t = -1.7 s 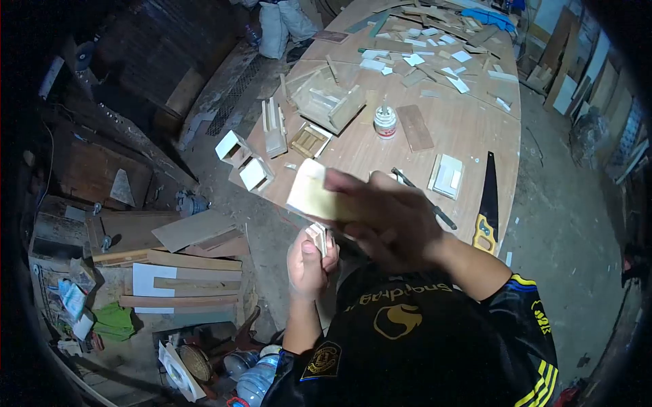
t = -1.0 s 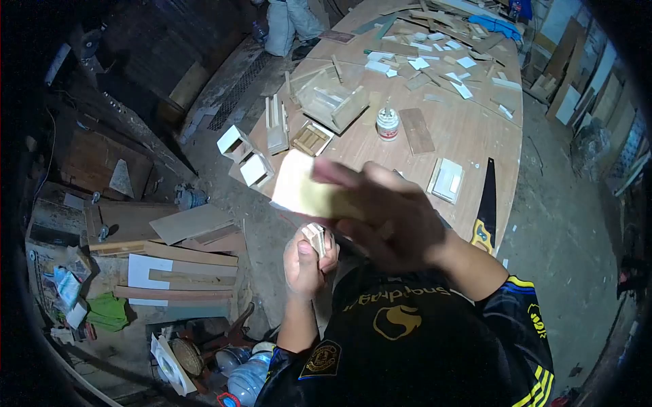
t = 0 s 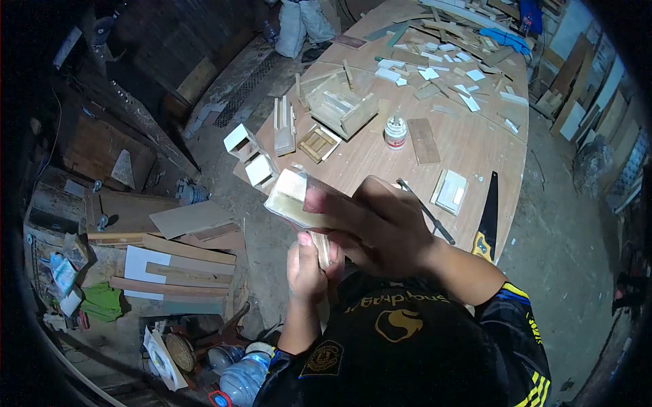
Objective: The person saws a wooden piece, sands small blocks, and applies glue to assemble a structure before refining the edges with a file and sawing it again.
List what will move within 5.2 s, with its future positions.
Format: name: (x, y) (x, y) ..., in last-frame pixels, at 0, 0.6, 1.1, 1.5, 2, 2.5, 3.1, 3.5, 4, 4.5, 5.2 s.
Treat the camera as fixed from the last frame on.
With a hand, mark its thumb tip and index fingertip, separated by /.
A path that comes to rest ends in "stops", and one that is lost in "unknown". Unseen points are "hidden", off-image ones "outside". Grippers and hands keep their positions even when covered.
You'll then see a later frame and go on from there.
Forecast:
yellow sanding block: (304, 205) (336, 192) (329, 189) (327, 183) (322, 178) (314, 183) (321, 186) (395, 161) (406, 237) stops
bundle of thin wooden strips: (322, 247) (331, 238) (338, 236) (332, 222) (336, 217) (334, 229) (334, 228) (311, 214) (319, 242) (298, 256) (303, 215)
thin blade with dark wrapped handle: (427, 213) (427, 213) (427, 213) (427, 213) (427, 213) (427, 213) (427, 213) (427, 213) (427, 213) (407, 201) (357, 177)
left hand: (290, 230)/(332, 245) (318, 228)/(333, 229) (342, 235)/(344, 228) (328, 223)/(331, 214) (337, 221)/(339, 222) (337, 226)/(338, 219) (342, 227)/(339, 224) (300, 202)/(322, 205) (314, 219)/(324, 223) (297, 238)/(301, 241) (307, 218)/(305, 213)
right hand: (339, 234)/(317, 194) (367, 218)/(353, 160) (358, 219)/(339, 160) (354, 215)/(335, 157) (352, 206)/(326, 161) (350, 215)/(323, 160) (355, 213)/(330, 163) (397, 178)/(397, 152) (409, 243)/(410, 226) (442, 227)/(446, 220) (402, 242)/(406, 245)

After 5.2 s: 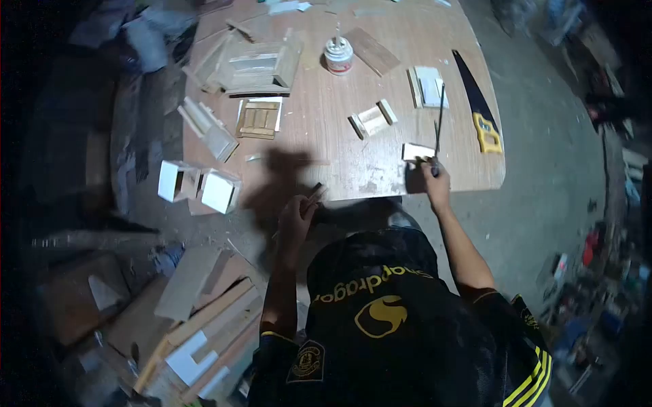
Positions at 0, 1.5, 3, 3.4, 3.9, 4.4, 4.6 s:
thin blade with dark wrapped handle: (438, 134) (323, 165) (333, 165) (334, 166) (336, 167) (340, 170) (351, 171)
left hand: (313, 205)/(307, 201) (291, 202)/(292, 192) (290, 201)/(293, 192) (290, 201)/(291, 192) (289, 202)/(292, 192) (291, 201)/(293, 192) (292, 209)/(293, 199)
right hand: (422, 164)/(423, 164) (330, 204)/(330, 206) (328, 203)/(331, 201) (329, 204)/(331, 201) (329, 203)/(331, 202) (329, 204)/(330, 202) (334, 206)/(336, 203)

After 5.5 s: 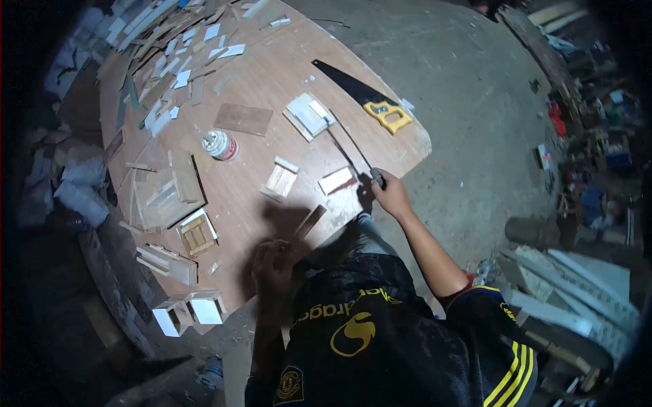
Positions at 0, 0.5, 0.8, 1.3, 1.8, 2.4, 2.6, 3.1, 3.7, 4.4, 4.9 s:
bundle of thin wooden strips: (303, 231) (331, 188) (353, 164) (390, 140) (416, 116) (421, 110) (421, 111) (420, 110) (418, 113) stops
thin blade with dark wrapped handle: (360, 152) (315, 99) (326, 96) stops
hand saw with yellow handle: (367, 98) (367, 98) (366, 94) (383, 84) (454, 86) (438, 94) (435, 97) (432, 99) (431, 97) (448, 120) (455, 121)
left hand: (293, 252)/(287, 245) (331, 211)/(322, 206) (349, 185)/(339, 181) (384, 149)/(383, 142) (413, 120)/(413, 115) (418, 118)/(418, 112) (416, 119)/(415, 113) (416, 117)/(415, 114) (413, 119)/(410, 116) (411, 123)/(410, 116) (412, 125)/(410, 117)
right hand: (373, 181)/(372, 172) (342, 110)/(341, 100) (394, 125)/(389, 117) (418, 109)/(421, 101) (474, 103)/(477, 92) (457, 115)/(455, 103) (454, 121)/(451, 107) (451, 122)/(448, 110) (450, 121)/(447, 110) (472, 149)/(470, 139) (480, 153)/(478, 139)

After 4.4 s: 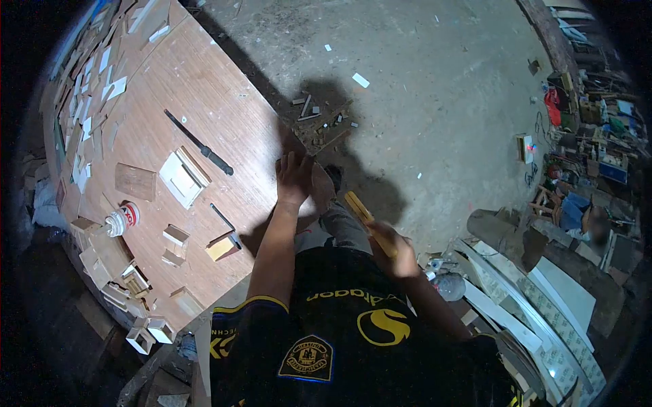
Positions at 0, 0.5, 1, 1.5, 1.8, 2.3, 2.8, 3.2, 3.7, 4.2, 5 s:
hand saw with yellow handle: (344, 190) (351, 200) (351, 194) (356, 191) (355, 187) (346, 167) (332, 159) (331, 158) (329, 155) (327, 153) (367, 206)
left hand: (310, 168)/(309, 156) (311, 169)/(309, 158) (307, 149)/(297, 142) (290, 145)/(283, 134) (294, 144)/(284, 132) (297, 145)/(282, 129) (301, 143)/(284, 129) (301, 144)/(287, 130) (303, 145)/(286, 130) (296, 134)/(284, 125) (298, 141)/(284, 126)
right hand: (371, 241)/(372, 226) (378, 253)/(380, 234) (378, 249)/(378, 232) (383, 248)/(385, 227) (385, 243)/(386, 227) (381, 221)/(380, 202) (363, 205)/(363, 189) (361, 203)/(361, 189) (355, 204)/(355, 186) (352, 202)/(352, 184) (398, 270)/(399, 256)

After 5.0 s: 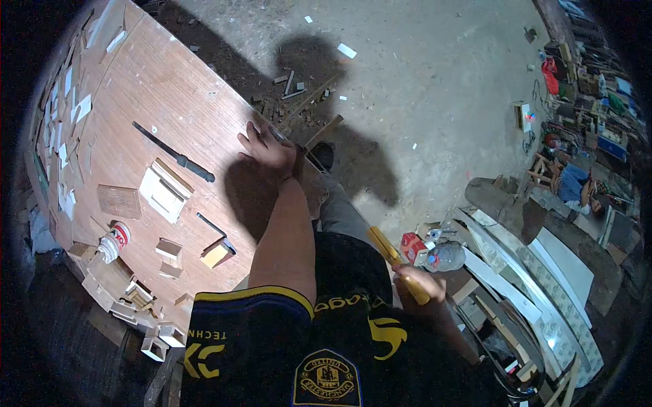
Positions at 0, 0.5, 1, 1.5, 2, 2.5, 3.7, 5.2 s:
hand saw with yellow handle: (362, 219) (343, 178) (329, 170) (325, 173) (320, 163) (325, 172) (318, 160) (328, 170)
left hand: (281, 133)/(262, 120) (279, 138)/(264, 119) (289, 129)/(265, 120) (288, 131)/(265, 121) (291, 128)/(269, 120) (283, 132)/(267, 122) (288, 129)/(267, 122) (293, 125)/(270, 120)
right hand: (397, 281)/(398, 269) (381, 237)/(383, 224) (367, 222)/(367, 206) (363, 227)/(360, 210) (362, 227)/(360, 210) (364, 225)/(361, 206) (363, 220)/(359, 201) (373, 235)/(368, 215)

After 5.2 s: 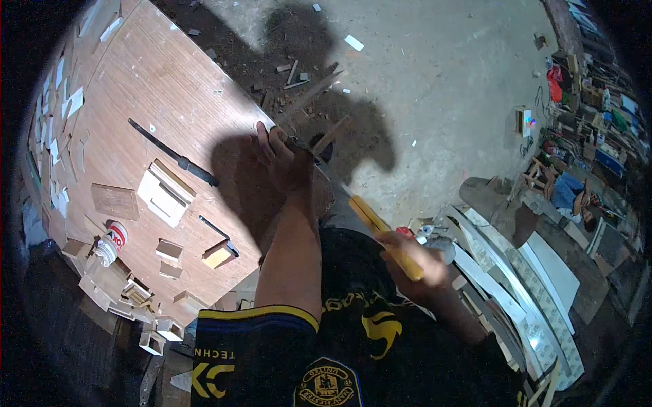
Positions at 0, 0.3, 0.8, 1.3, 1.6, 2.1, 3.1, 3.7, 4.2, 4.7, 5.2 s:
hand saw with yellow handle: (347, 194) (347, 192) (339, 190) (350, 192) (344, 190) (330, 176) (345, 191) (348, 190) (330, 167) (337, 176) (353, 187)
right hand: (388, 260)/(386, 243) (389, 253)/(387, 240) (388, 259)/(379, 235) (388, 253)/(380, 231) (380, 246)/(375, 223) (371, 242)/(366, 215) (381, 251)/(376, 230) (379, 248)/(374, 226) (372, 237)/(367, 216) (374, 238)/(365, 217) (394, 248)/(389, 226)

